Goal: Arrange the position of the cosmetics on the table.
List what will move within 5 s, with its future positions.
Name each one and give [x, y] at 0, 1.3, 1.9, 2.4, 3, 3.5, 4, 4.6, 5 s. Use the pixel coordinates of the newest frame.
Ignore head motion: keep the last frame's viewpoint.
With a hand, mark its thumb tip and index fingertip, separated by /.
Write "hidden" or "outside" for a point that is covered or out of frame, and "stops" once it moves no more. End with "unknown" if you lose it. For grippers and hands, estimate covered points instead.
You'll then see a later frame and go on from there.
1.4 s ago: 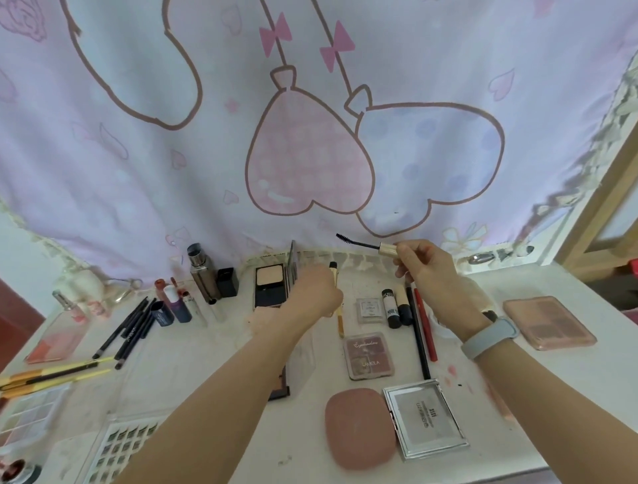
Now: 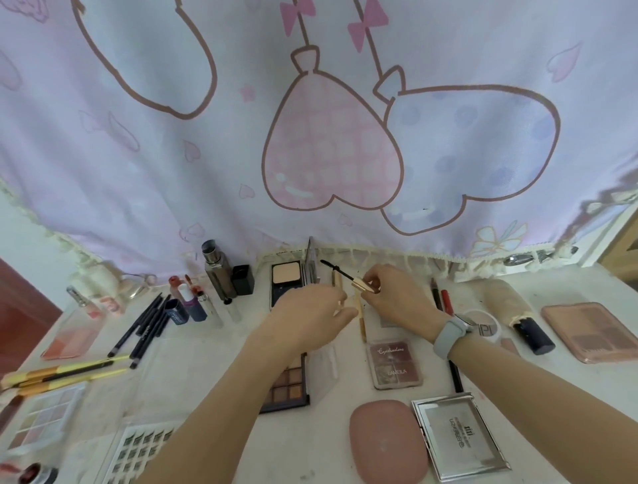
mascara wand with gold handle: [350, 277] [345, 289] [337, 291] stops
thin yellow makeup brush: [362, 323] hidden [315, 263] [87, 349] [44, 373] [35, 372] [74, 365] stops
left hand: [354, 301]/[342, 295] [331, 321]/[340, 317] [276, 294]/[274, 255] [49, 361]/[68, 352] outside outside outside [321, 425]/[321, 384] [331, 458]/[336, 439]
right hand: [363, 286]/[363, 279] [359, 301]/[359, 283] [340, 271]/[328, 275] [129, 338]/[113, 341] [6, 355]/[28, 348] [28, 359]/[44, 363] [95, 343]/[88, 342] [385, 389]/[368, 369] [372, 478]/[347, 390]

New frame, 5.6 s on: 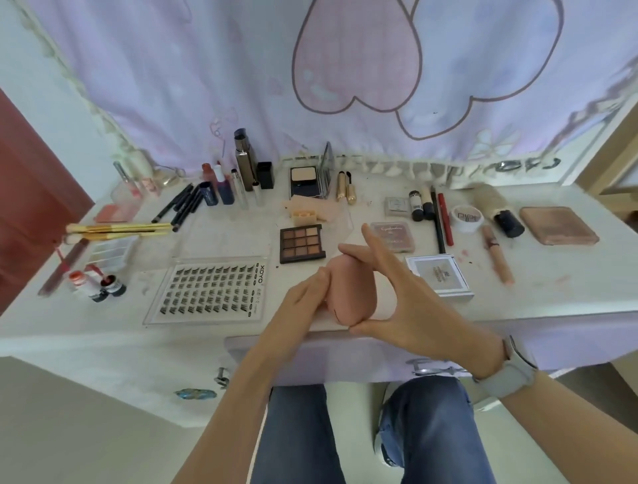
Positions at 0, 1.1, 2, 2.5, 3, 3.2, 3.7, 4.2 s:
pink cushion compact: [351, 289] [328, 286] [337, 277] [338, 281] [332, 281] stops
small eyeshadow palette with clear lid: [394, 237] [394, 237] [394, 237] [394, 237] [394, 237] [387, 238] [397, 218] [385, 191]
left hand: [328, 266]/[355, 270] [355, 302]/[315, 242] [354, 301]/[317, 246] [323, 307]/[322, 264] [318, 314]/[326, 290] [310, 314]/[320, 288] [300, 273]/[307, 248] [377, 197]/[376, 172]
right hand: [343, 326]/[357, 221] [314, 272]/[313, 255] [342, 242]/[340, 259] [375, 246]/[370, 268] [392, 228]/[384, 214] [389, 246]/[376, 217] [384, 224]/[378, 190] [392, 210]/[398, 184]

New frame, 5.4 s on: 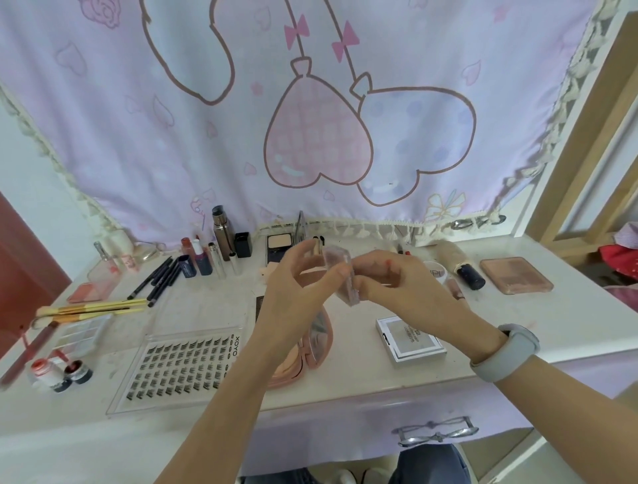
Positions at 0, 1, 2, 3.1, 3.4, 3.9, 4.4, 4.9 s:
small eyeshadow palette with clear lid: [341, 273] [340, 272] [357, 214] [355, 239] stops
tiny clear square case of white powder: [367, 266] [367, 266] [367, 266] [367, 266] [364, 267] [351, 245] [349, 249] [346, 277]
left hand: [351, 266]/[323, 238] [342, 262]/[329, 237] [341, 203]/[349, 201] [353, 224]/[361, 224] [351, 228]/[352, 228] [329, 240]/[336, 238] [331, 245]/[336, 239] [339, 266]/[341, 248]
right hand: [348, 279]/[337, 270] [350, 280]/[337, 277] [385, 204]/[381, 210] [392, 227]/[391, 231] [362, 266]/[359, 258] [340, 258]/[342, 214] [356, 256]/[355, 244] [347, 278]/[337, 272]

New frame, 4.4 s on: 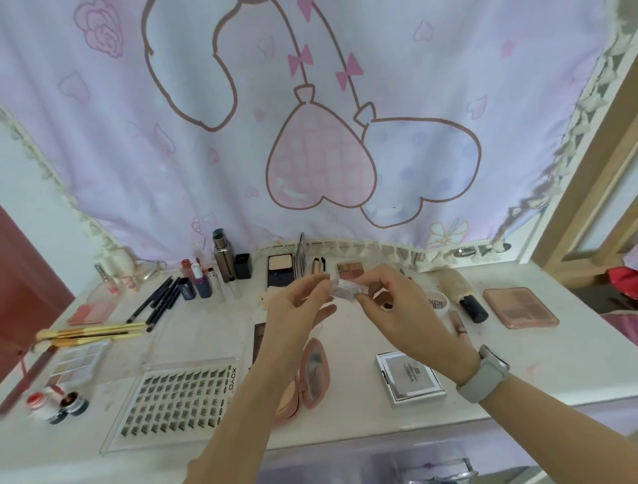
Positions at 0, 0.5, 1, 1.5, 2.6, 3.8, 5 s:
tiny clear square case of white powder: [348, 289] [344, 320] [352, 320] [354, 290] stops
small lip tint bottle with white label: [386, 285] [386, 285] [386, 285] hidden [386, 293] [350, 293] [399, 323]
black lip tint cap with red applicator: hidden hidden hidden hidden [391, 306] hidden [412, 324]
left hand: [330, 283]/[336, 276] [337, 307]/[340, 289] [361, 306]/[355, 290] [345, 276]/[352, 273] [358, 317]/[360, 319] [356, 295]/[344, 287] [396, 320]/[391, 317]
right hand: [356, 293]/[355, 285] [346, 319]/[336, 313] [350, 322]/[353, 321] [382, 281]/[377, 280] [380, 303]/[383, 293] [351, 268]/[355, 291] [410, 328]/[397, 310]

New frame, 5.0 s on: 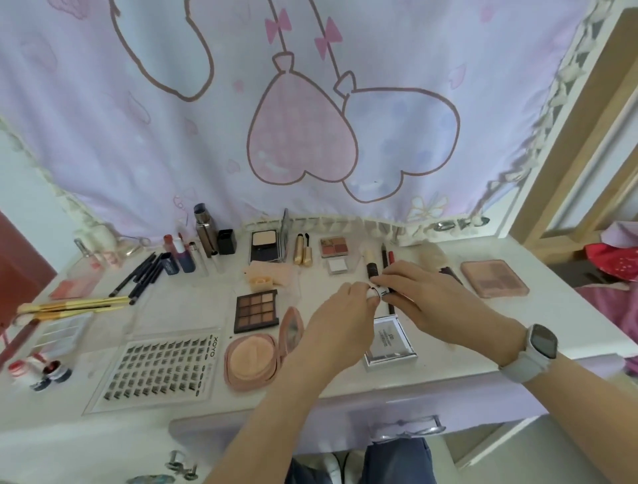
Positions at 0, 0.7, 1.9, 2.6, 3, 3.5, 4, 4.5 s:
small lip tint bottle with white label: [375, 292] [345, 283] [330, 275] stops
black lip tint cap with red applicator: [386, 292] [395, 266] [341, 279] stops
beige concealer tube: [370, 255] [370, 255] [370, 255] [373, 280] [375, 294] [357, 302] [354, 302] [358, 298]
black concealer cap: [373, 269] [373, 269] hidden [385, 260] [397, 284] [369, 291] [370, 287] [377, 289]
left hand: [372, 289]/[369, 288] [346, 285]/[342, 276] [329, 292]/[314, 271] [337, 308]/[342, 296] [374, 298]/[364, 277] [366, 300]/[363, 287] [373, 297]/[368, 280] [363, 300]/[359, 289]
right hand: [386, 297]/[374, 281] [389, 270]/[387, 262] [365, 275]/[371, 272] [391, 256]/[394, 251] [398, 270]/[396, 277] [366, 285]/[369, 286] [369, 289]/[366, 280] [373, 285]/[366, 275]

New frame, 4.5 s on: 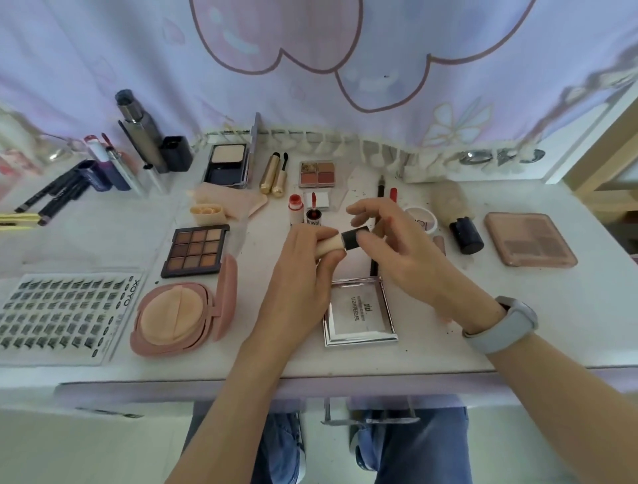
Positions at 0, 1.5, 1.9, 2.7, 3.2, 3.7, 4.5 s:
beige concealer tube: [330, 245] [297, 228] stops
black concealer cap: [355, 237] [324, 236] [315, 239] stops
silver rectangular compact: [359, 311] [359, 311] [359, 311] [381, 290] [364, 275] [359, 302] [353, 294]
left hand: [337, 249]/[334, 234] [297, 230]/[292, 215] [299, 220]/[285, 212] [342, 280]/[356, 271] [352, 263]/[347, 242] [367, 272]/[360, 245] [351, 249]/[353, 236]
right hand: [353, 229]/[343, 214] [321, 234]/[321, 221] [336, 247]/[335, 233] [353, 317]/[377, 244] [368, 288]/[385, 271] [371, 305]/[361, 301] [363, 277]/[357, 282]

